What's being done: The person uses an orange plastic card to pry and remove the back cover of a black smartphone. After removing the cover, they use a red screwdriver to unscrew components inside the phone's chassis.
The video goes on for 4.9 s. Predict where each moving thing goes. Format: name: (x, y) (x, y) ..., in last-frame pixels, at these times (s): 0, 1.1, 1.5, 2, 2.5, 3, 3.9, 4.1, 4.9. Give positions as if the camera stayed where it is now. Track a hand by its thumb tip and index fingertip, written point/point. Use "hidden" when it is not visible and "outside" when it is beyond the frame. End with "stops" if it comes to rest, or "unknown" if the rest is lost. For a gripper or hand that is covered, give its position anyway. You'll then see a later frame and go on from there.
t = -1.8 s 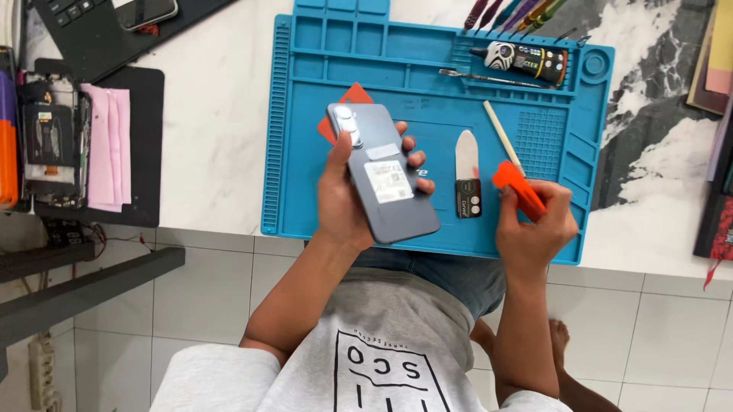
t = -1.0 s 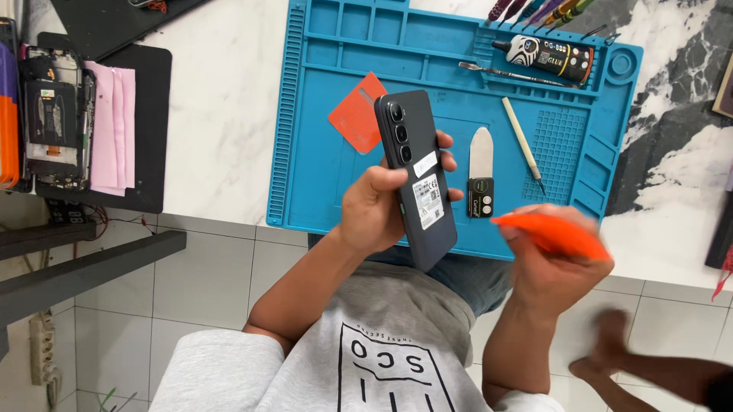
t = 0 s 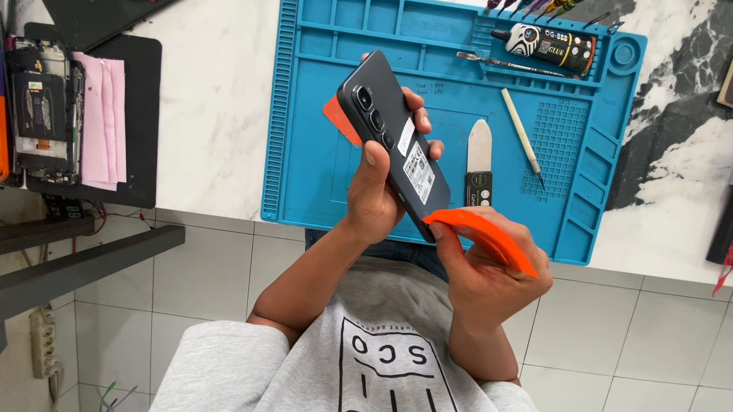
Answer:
black smartphone: (394, 147) (446, 193) (458, 203) (469, 202) (488, 218) (416, 182) (424, 177) (425, 185) (426, 174)
black phone back cover: (397, 147) (450, 193) (462, 204) (472, 200) (491, 217) (416, 182) (424, 177) (425, 185) (426, 174)
bent orange plastic card: (486, 235) (481, 192) (492, 195) (511, 198) (527, 198) outside (576, 233) (524, 219) (502, 199)
small white sticker: (405, 136) hidden hidden hidden (560, 219) outside hidden hidden hidden
left hand: (371, 147)/(406, 97) (464, 180)/(444, 115) (472, 195)/(458, 127) (492, 203)/(474, 128) (509, 228)/(482, 141) (416, 150)/(442, 147) (433, 184)/(456, 122) (443, 192)/(459, 155) (464, 186)/(459, 152)
right hand: (437, 224)/(473, 212) (450, 195)/(448, 190) (465, 199)/(460, 199) (474, 206)/(479, 193) (512, 206)/(504, 209) outside (557, 230)/(599, 234) (512, 222)/(538, 212) (466, 182)/(486, 179)

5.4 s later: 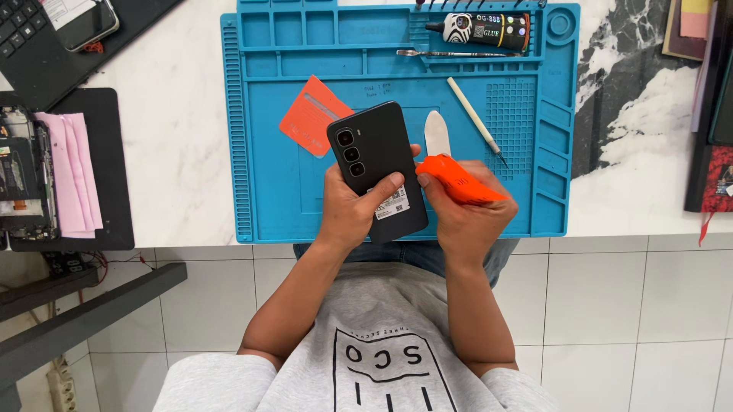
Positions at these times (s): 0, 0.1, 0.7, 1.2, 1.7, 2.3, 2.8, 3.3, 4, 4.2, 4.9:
black smartphone: (378, 172) (378, 171) (378, 172) (377, 172) (375, 170) (375, 169) (378, 171) (378, 172) (380, 174) (380, 174) (396, 138)
black phone back cover: (378, 172) (378, 171) (378, 172) (377, 172) (375, 170) (375, 169) (378, 171) (378, 172) (380, 174) (380, 174) (396, 138)
bent orange plastic card: (459, 181) (460, 181) (437, 191) (451, 182) (452, 182) (432, 201) (440, 194) (441, 192) (447, 184) (449, 179) (490, 140)
left hand: (415, 175)/(408, 148) (415, 172)/(409, 149) (416, 173)/(408, 150) (415, 174)/(406, 148) (410, 172)/(402, 146) (416, 175)/(410, 149) (416, 179)/(406, 150) (418, 177)/(409, 149) (417, 176)/(410, 151) (417, 177)/(410, 150) (429, 148)/(425, 116)
right hand: (421, 172)/(445, 166) (423, 172)/(446, 166) (417, 168)/(425, 170) (422, 171)/(437, 169) (421, 172)/(439, 168) (421, 170)/(425, 178) (418, 169)/(428, 177) (416, 171)/(428, 173) (414, 170)/(426, 169) (416, 171)/(430, 167) (452, 146)/(472, 130)

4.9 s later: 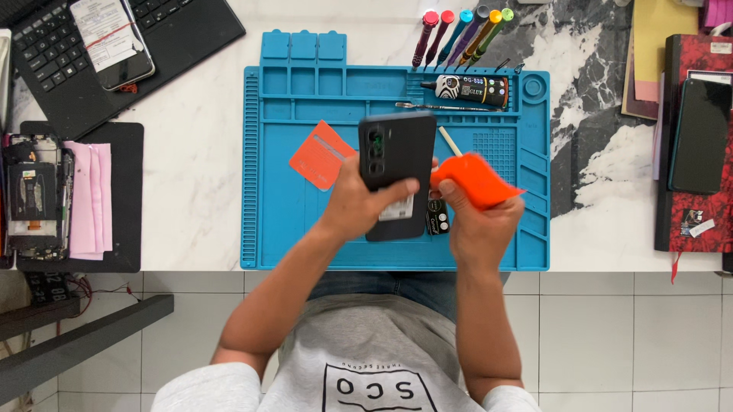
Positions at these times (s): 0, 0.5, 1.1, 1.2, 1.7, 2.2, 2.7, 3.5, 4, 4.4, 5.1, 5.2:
black smartphone: (396, 176) (400, 131) (415, 149) (415, 148) (419, 161) (423, 163) (421, 157) (424, 167) (415, 169) stops
black phone back cover: (396, 176) (400, 131) (415, 149) (415, 148) (419, 161) (423, 163) (421, 157) (424, 167) (415, 169) (408, 173) stops
bent orange plastic card: (476, 181) (475, 127) (502, 123) (502, 116) (500, 138) (501, 143) (506, 128) (504, 148) (507, 147) (505, 149) (502, 144) (499, 146)
left hand: (425, 186)/(421, 159) (420, 137)/(415, 121) (431, 163)/(438, 137) (436, 159)/(444, 131) (433, 172)/(449, 137) (438, 174)/(455, 145) (434, 162)/(449, 137) (389, 117)/(457, 113) (396, 116)/(462, 123) (400, 126)/(447, 132) (403, 125)/(458, 123) (403, 126)/(457, 125)
right hand: (444, 185)/(461, 173) (435, 134)/(452, 119) (459, 125)/(478, 112) (463, 123)/(481, 108) (463, 133)/(482, 121) (464, 133)/(479, 125) (469, 129)/(488, 114) (468, 135)/(484, 138) (462, 140)/(481, 142) (458, 147)/(475, 144) (453, 146)/(466, 140) (447, 151)/(464, 144)

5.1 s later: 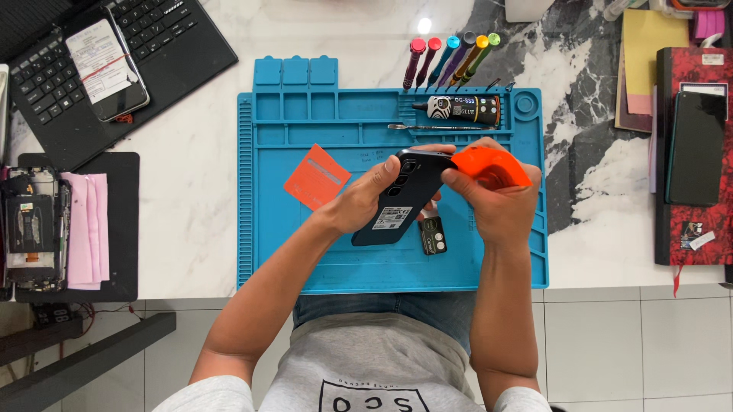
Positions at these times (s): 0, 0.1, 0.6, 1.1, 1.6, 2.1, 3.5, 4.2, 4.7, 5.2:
black smartphone: (402, 197) (401, 197) (402, 192) (404, 191) (405, 188) (399, 182) (356, 144) (352, 141) (353, 142) (368, 149)
black phone back cover: (402, 198) (401, 198) (400, 196) (404, 197) (399, 208) (403, 235) (531, 299) (504, 160) (502, 165) (504, 157)
bent orange plastic card: (493, 167) (490, 170) (483, 183) (484, 183) (503, 213) (505, 257) (662, 300) (494, 218) (603, 143) (594, 144)
left hand: (392, 155)/(448, 149) (392, 156)/(447, 150) (385, 152)/(449, 143) (393, 150)/(445, 143) (380, 144)/(435, 146) (368, 128)/(439, 129) (310, 92)/(378, 103) (304, 94)/(373, 98) (306, 93)/(376, 98) (332, 100)/(393, 101)
right hand: (444, 170)/(457, 163) (439, 175)/(455, 169) (439, 168)/(449, 170) (435, 172)/(451, 174) (426, 199)/(446, 199) (455, 253)/(447, 245) (621, 281)/(605, 289) (476, 202)/(478, 196) (570, 152)/(628, 130) (455, 187)/(471, 175)

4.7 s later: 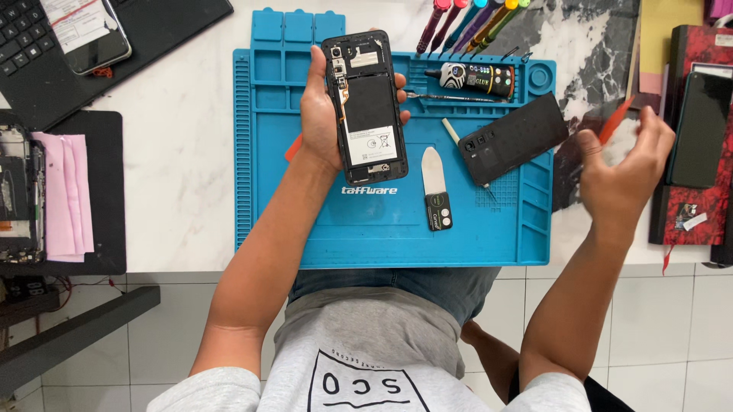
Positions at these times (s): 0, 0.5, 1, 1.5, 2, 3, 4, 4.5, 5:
black smartphone: (364, 109) (380, 117) (417, 141) (416, 143) (416, 142) (400, 127) (419, 150) stops
black phone back cover: (513, 140) (521, 130) (542, 119) stops
red screwdriver: (432, 25) (432, 25) (432, 25) (430, 22) (432, 18) (481, 162) (476, 105) (465, 111) (453, 113)
left hand: (315, 50)/(392, 60) (344, 60)/(410, 64) (394, 90)/(447, 98) (394, 87)/(448, 99) (395, 88)/(450, 102) (384, 85)/(429, 89) (424, 159)/(441, 122) (423, 157)/(439, 123) (419, 156)/(426, 126)
right hand: (585, 128)/(646, 107) (465, 162)/(483, 149) (495, 53)/(530, 19) (430, 18)/outside outside (461, 160)/(486, 138) (461, 99)/(495, 78) (450, 99)/(480, 103) (447, 119)/(454, 109)

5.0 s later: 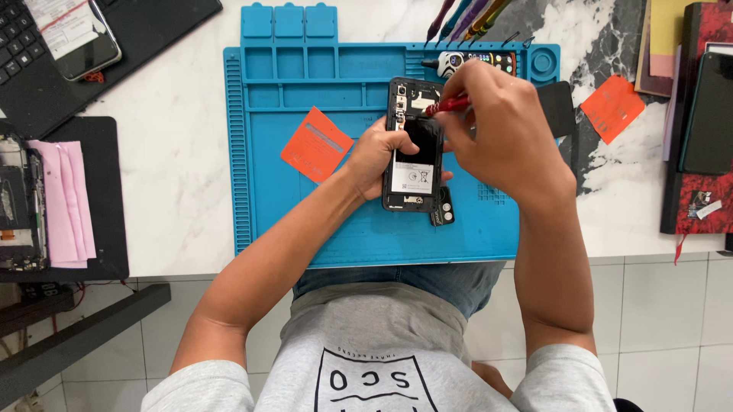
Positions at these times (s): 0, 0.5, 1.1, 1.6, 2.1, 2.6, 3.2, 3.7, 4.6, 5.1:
black smartphone: (413, 145) (414, 143) (406, 136) (402, 141) (395, 141) (390, 138) stops
red screwdriver: (451, 105) (454, 108) (453, 102) (454, 100) (444, 99) (442, 100) (448, 91) (457, 97) stops
left hand: (417, 151)/(424, 118) (420, 152)/(437, 111) (378, 94)/(435, 107) (379, 95)/(428, 101) (363, 81)/(427, 90) (357, 79)/(419, 84) (353, 84)/(417, 81) (353, 83)/(420, 84) (347, 80)/(422, 82) (347, 80)/(421, 83)
right hand: (444, 112)/(452, 102) (468, 109)/(456, 94) (431, 105)/(471, 83) (455, 102)/(465, 78) (449, 103)/(461, 87) (429, 92)/(455, 86) (436, 86)/(455, 79) (444, 88)/(468, 84) (452, 90)/(475, 85) (451, 90)/(474, 85)

